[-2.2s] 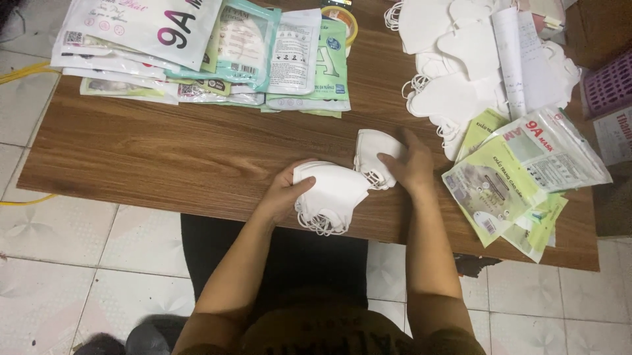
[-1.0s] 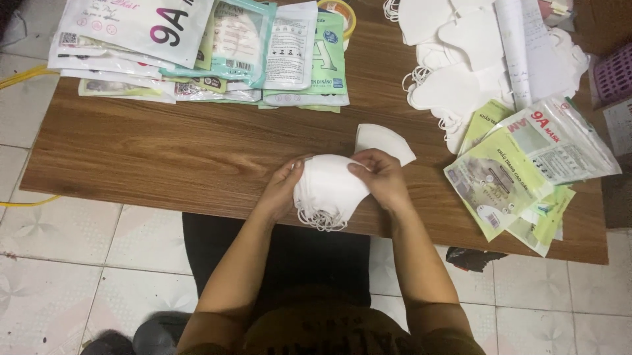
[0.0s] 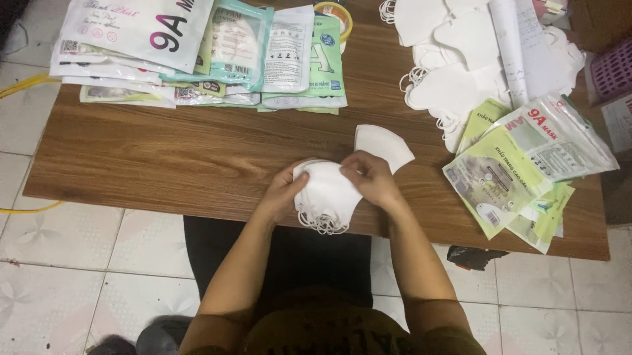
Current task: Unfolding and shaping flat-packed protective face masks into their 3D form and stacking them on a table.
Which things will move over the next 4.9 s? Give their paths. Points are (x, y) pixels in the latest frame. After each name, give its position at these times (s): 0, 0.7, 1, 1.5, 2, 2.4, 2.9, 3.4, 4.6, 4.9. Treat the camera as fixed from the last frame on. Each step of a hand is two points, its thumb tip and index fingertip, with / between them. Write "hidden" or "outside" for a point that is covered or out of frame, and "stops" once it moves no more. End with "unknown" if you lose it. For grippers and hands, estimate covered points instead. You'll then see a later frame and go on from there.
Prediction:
white folded mask: (383, 147) (385, 150) (383, 149) (380, 166) (348, 186) (351, 186) (352, 190) (352, 187) (357, 184) hidden
white folded mask: hidden hidden hidden (389, 144) (389, 144) (389, 144) (389, 144) (381, 149) (397, 163) (351, 189)
left hand: (310, 172)/(314, 158) (316, 182)/(322, 176) (315, 183)/(323, 177) (316, 177)/(321, 173) (310, 173)/(316, 172) (307, 170)/(313, 170) (311, 173)/(311, 171) (313, 177)/(311, 177) (313, 182)/(322, 174) (311, 172)/(320, 171)
right hand: (343, 169)/(343, 163) (380, 156)/(404, 132) (385, 155)/(402, 141) (384, 155)/(393, 141) (348, 170)/(349, 161) (364, 167)/(366, 162) (356, 165)/(355, 161) (380, 151)/(398, 133) (406, 143)/(416, 131) (352, 171)/(357, 160)

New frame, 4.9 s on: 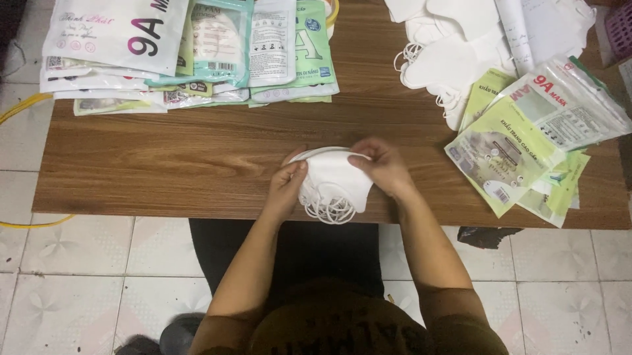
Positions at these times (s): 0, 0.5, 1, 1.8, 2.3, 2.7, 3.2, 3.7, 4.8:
thick stack of white masks: (330, 186) (330, 183) (333, 187) (320, 179) (367, 140) stops
white folded mask: (338, 178) (337, 180) (388, 175) (334, 161) (390, 123) (385, 125) (279, 182) (276, 185) hidden
small stack of white masks: hidden hidden (301, 168) (210, 183) (294, 178) (298, 175) (301, 181) stops
white folded mask: hidden hidden hidden hidden hidden hidden (388, 134) (383, 134) (304, 179)
left hand: (306, 163)/(316, 161) (307, 165)/(312, 168) (260, 152)/(270, 158) (215, 146)/(226, 165) (269, 161)/(273, 154) (274, 161)/(281, 156) (274, 161)/(285, 156) (283, 167)/(288, 161) (276, 160)/(285, 157)
right hand: (348, 158)/(353, 147) (366, 169)/(375, 154) (417, 157)/(422, 145) (319, 192)/(329, 143) (378, 151)/(406, 114) (402, 121)/(406, 120) (315, 162)/(320, 156) (390, 125)/(400, 114) (310, 162)/(314, 151)

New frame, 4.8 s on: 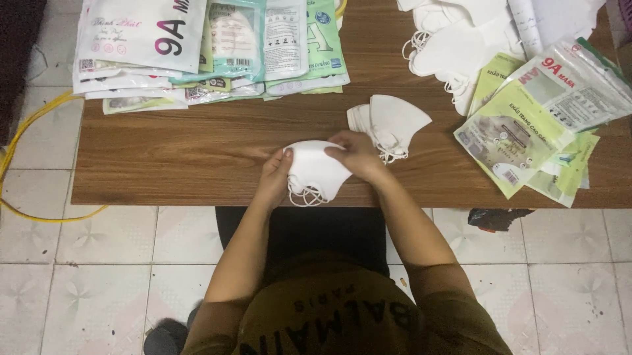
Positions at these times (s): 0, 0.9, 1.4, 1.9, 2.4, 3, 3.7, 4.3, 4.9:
white folded mask: (398, 120) (389, 122) (348, 151) (316, 167) (320, 167) (319, 168) hidden hidden hidden
white folded mask: hidden hidden (400, 119) (400, 119) (390, 121) (391, 121) (319, 170) (323, 167) (323, 168)
left hand: (291, 150)/(300, 147) (301, 156)/(302, 149) stops
right hand: (324, 151)/(327, 141) (393, 123)/(405, 95) (363, 127)/(361, 124) (329, 141)/(329, 135) (385, 124)/(402, 96) (398, 106)/(402, 100) (311, 155)/(313, 143) (379, 128)/(392, 94) (379, 112)/(380, 104)

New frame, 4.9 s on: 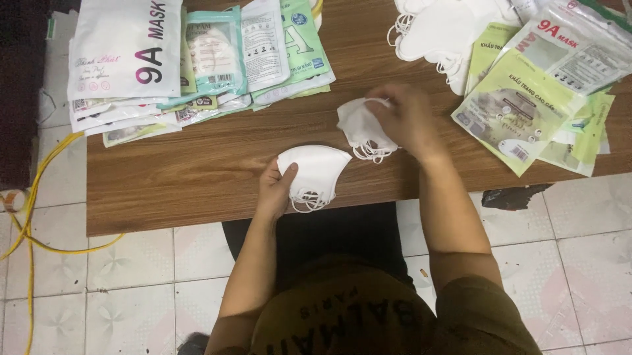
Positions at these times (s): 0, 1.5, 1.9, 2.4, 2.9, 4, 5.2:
small stack of white masks: (313, 175) (314, 174) (314, 174) (310, 180) (314, 174) (314, 173) (331, 154)
white folded mask: (373, 123) (316, 170) (317, 169) hidden hidden hidden hidden
white folded mask: hidden (340, 130) (339, 131) (328, 146) (317, 169) (316, 168) hidden
white folded mask: hidden hidden (385, 118) (385, 118) (385, 118) (370, 119) (337, 149)
left hand: (296, 162)/(294, 154) (294, 161)/(294, 155) (296, 162)/(295, 155) (293, 161)/(294, 154) (294, 162)/(296, 157) (294, 161)/(295, 154) (325, 142)/(322, 134)
right hand: (366, 106)/(366, 97) (363, 111)/(365, 92) (342, 132)/(345, 98) (342, 128)/(343, 117) (331, 126)/(333, 116) (373, 118)/(378, 100) (331, 181)/(324, 144)

